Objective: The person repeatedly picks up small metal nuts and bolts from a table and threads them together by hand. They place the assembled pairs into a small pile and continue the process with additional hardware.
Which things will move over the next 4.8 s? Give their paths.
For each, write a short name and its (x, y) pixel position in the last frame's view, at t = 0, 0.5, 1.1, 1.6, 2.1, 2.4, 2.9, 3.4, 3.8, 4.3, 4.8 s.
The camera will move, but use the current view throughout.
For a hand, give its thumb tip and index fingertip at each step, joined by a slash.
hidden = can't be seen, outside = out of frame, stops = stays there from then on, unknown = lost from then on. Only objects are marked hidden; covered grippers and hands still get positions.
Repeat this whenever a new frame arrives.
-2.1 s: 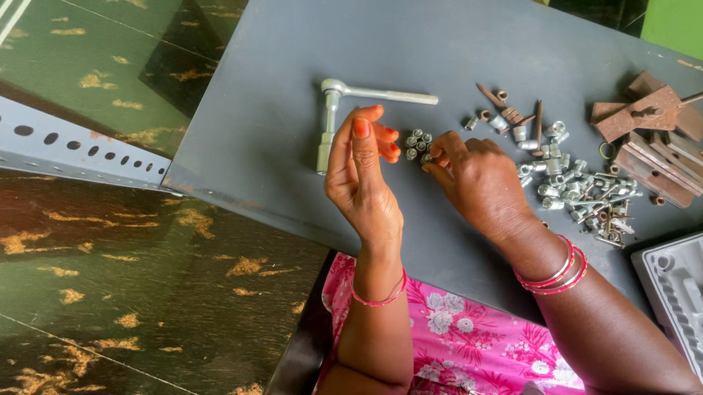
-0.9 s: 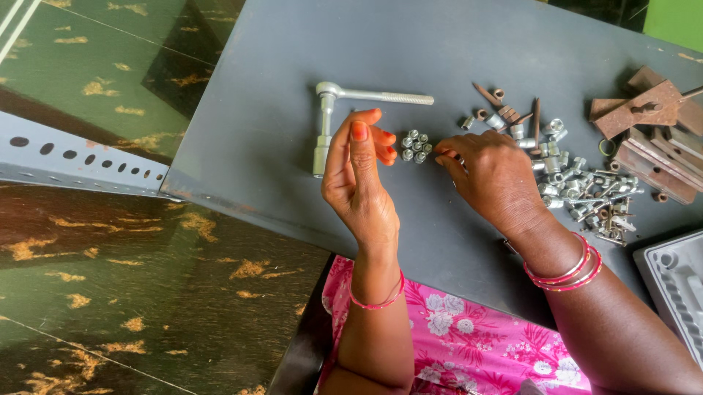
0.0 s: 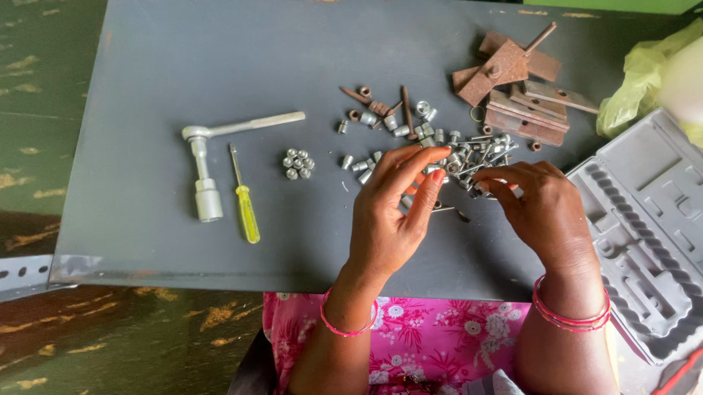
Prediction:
short silver hex bolt: (434, 170) (441, 163) (427, 155) (474, 187) (466, 193) (461, 192) (460, 192) (461, 194) (467, 195) (464, 196) (471, 201)
small silver hex nut: hidden hidden hidden (477, 187) (475, 197) (470, 196) (473, 195) (469, 196) (473, 198) (473, 197) (477, 202)
left hand: (438, 173)/(440, 151) (437, 169)/(444, 153) (428, 160)/(433, 144) (470, 193)/(474, 166) (459, 196)/(466, 182) (451, 192)/(461, 179) (453, 192)/(459, 179) (454, 194)/(462, 183) (455, 196)/(465, 182) (453, 196)/(464, 181) (467, 198)/(463, 184)
right hand: (487, 185)/(481, 174) (481, 204)/(490, 184) (472, 202)/(487, 182) (477, 202)/(483, 180) (478, 211)/(485, 190) (482, 216)/(506, 178) (472, 212)/(487, 187) (510, 192)/(511, 194) (496, 194)/(505, 185) (474, 219)/(487, 189) (474, 217)/(489, 191)

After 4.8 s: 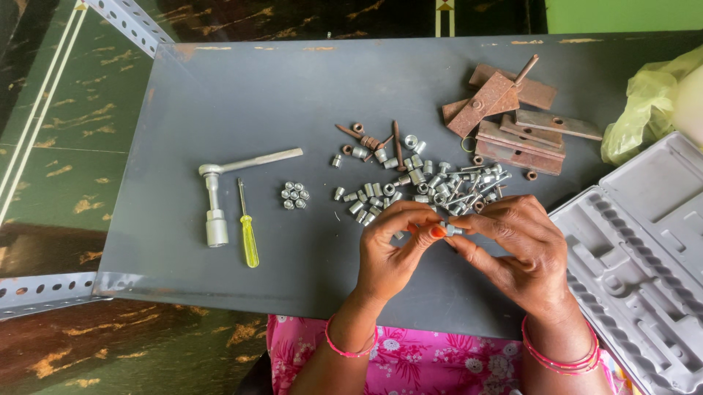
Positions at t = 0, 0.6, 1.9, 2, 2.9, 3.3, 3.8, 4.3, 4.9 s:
short silver hex bolt: (446, 228) (450, 224) (445, 224) (442, 224) (294, 166) (293, 162) (295, 164) (296, 171) (296, 171)
small silver hex nut: (451, 229) (454, 225) (450, 225) (446, 225) (294, 167) (293, 162) (295, 164) (296, 171) (296, 171)
left hand: (441, 226)/(439, 212) (435, 229)/(437, 209) (437, 225)/(439, 204) (421, 215)/(421, 191) (146, 240)/(174, 219) (147, 237)/(176, 218) (149, 234)/(177, 215) (147, 233)/(177, 214) (230, 193)/(261, 188)
right hand: (450, 245)/(460, 220) (452, 239)/(465, 215) (452, 238)/(461, 214) (450, 238)/(457, 213) (301, 166)/(297, 155) (304, 165)/(297, 151) (305, 159)/(299, 152) (309, 160)/(298, 147) (444, 164)/(440, 144)

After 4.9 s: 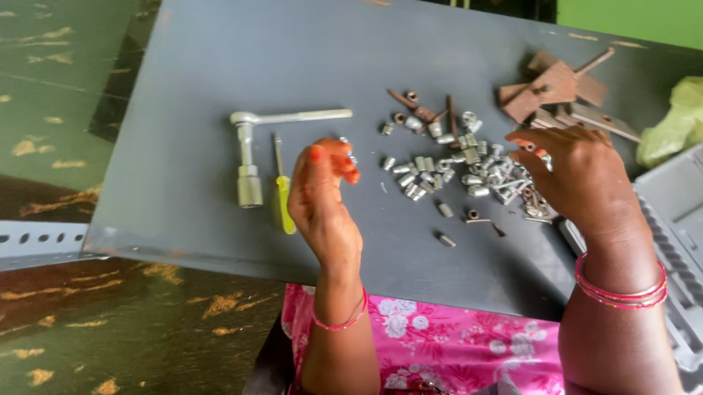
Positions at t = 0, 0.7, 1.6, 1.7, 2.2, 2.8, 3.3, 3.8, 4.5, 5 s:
short silver hex bolt: hidden hidden (508, 174) (508, 174) (513, 202) (500, 202) (493, 207) (494, 208) (501, 210) (503, 211)
small silver hex nut: hidden hidden (514, 207) (513, 208) (515, 207) (517, 207) (511, 213) (501, 213) (507, 215) (509, 216)
left hand: (313, 154)/(343, 153) (464, 167)/(470, 159) (499, 187)/(505, 176) (500, 188)/(506, 179) (516, 207)/(511, 190) (495, 205)/(497, 194) (491, 205)/(495, 197) (489, 206)/(493, 199) (497, 209)/(499, 199) (501, 210)/(501, 200)
right hand: (514, 156)/(513, 135) (523, 207)/(524, 189) (511, 219)/(515, 194) (510, 222)/(515, 199) (514, 219)/(525, 197) (515, 221)/(531, 199) (522, 232)/(538, 210) (518, 220)/(538, 221) (517, 218)/(534, 221) (534, 230)/(561, 206)

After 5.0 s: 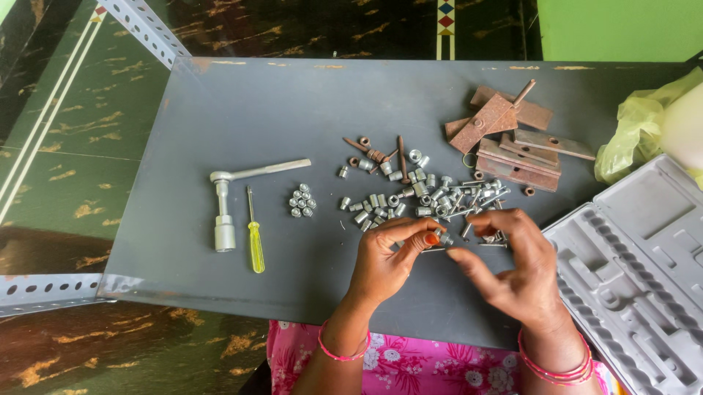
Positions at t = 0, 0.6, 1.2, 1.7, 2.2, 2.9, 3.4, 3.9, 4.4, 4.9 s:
short silver hex bolt: (438, 235) (439, 234) (441, 234) (442, 240) (442, 235) (438, 238) (442, 237) (433, 239) (343, 198) (305, 191)
small silver hex nut: (445, 239) (446, 236) (447, 238) (448, 241) (446, 238) (442, 240) (446, 241) (438, 241) (343, 199) (308, 192)
left hand: (435, 235)/(439, 225) (431, 234)/(438, 219) (430, 237)/(435, 219) (429, 243)/(434, 218) (431, 233)/(436, 217) (425, 234)/(436, 225) (435, 235)/(436, 206) (432, 245)/(434, 224) (344, 201)/(349, 187) (316, 194)/(307, 184)
right hand: (458, 253)/(481, 228) (445, 248)/(455, 226) (448, 251)/(458, 230) (448, 254)/(458, 231) (447, 251)/(457, 230) (444, 254)/(453, 232) (446, 252)/(456, 232) (444, 256)/(446, 232) (442, 254)/(446, 232) (443, 246)/(443, 225)

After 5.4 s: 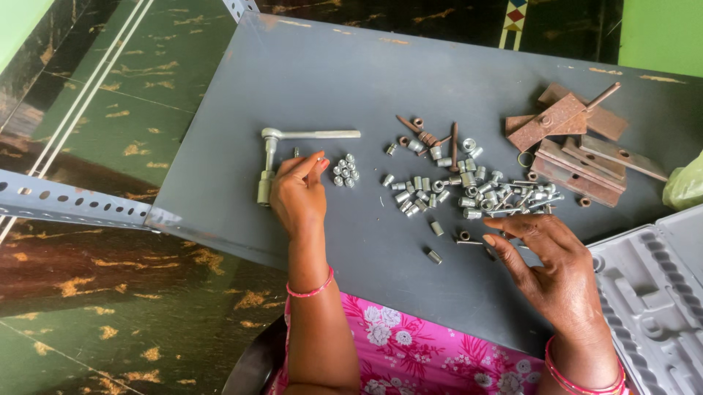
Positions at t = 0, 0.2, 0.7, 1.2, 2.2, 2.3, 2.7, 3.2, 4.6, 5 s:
short silver hex bolt: (323, 161) (329, 158) (341, 158) (343, 156) (340, 164) stops
small silver hex nut: (323, 162) (329, 159) (341, 158) (343, 156) (340, 164) stops
left hand: (319, 162)/(318, 153) (324, 160)/(324, 153) (326, 161)/(328, 147) (325, 168)/(337, 151) (429, 170)/(442, 150) (442, 168)/(452, 150) (430, 173)/(441, 155) (435, 175)/(443, 159) (545, 288)/(547, 297) outside
right hand: (490, 242)/(493, 222) (495, 242)/(498, 224) (496, 243)/(499, 225) (496, 241)/(498, 223) (504, 235)/(507, 219) (509, 232)/(511, 216) (510, 231)/(515, 211) (514, 226)/(517, 199) (557, 240)/(555, 226) (552, 311)/(537, 303)

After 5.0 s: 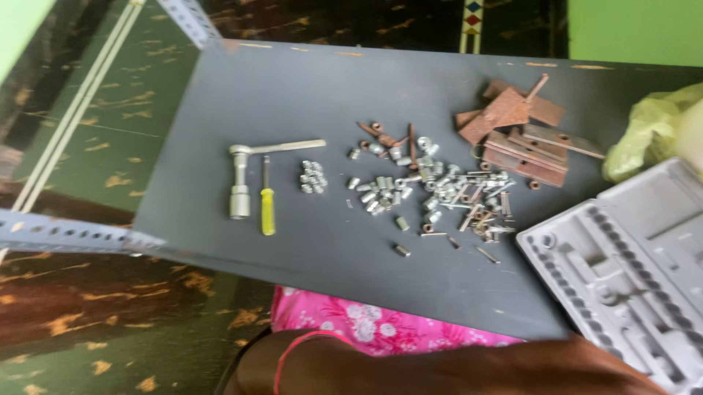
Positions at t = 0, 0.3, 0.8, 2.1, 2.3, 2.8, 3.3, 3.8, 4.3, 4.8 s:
short silver hex bolt: hidden hidden hidden hidden hidden (463, 205) (456, 194) (456, 191) (458, 194) (461, 208)
left hand: (473, 385)/(534, 363) (422, 352)/(462, 313) (432, 331)/(456, 310) (466, 205)/(465, 194) (467, 209)/(466, 195) (463, 211)/(464, 192) (448, 201)/(455, 182) (447, 197)/(456, 175) (453, 199)/(465, 176) (472, 217)/(474, 183)
right hand: (498, 278)/(487, 273) (482, 314)/(472, 310) (594, 348)/(572, 344) (501, 214)/(494, 192) (495, 210)/(488, 188) (482, 210)/(479, 188) (477, 210)/(475, 179) (467, 206)/(470, 192) (463, 207)/(466, 189) (479, 208)/(460, 211)

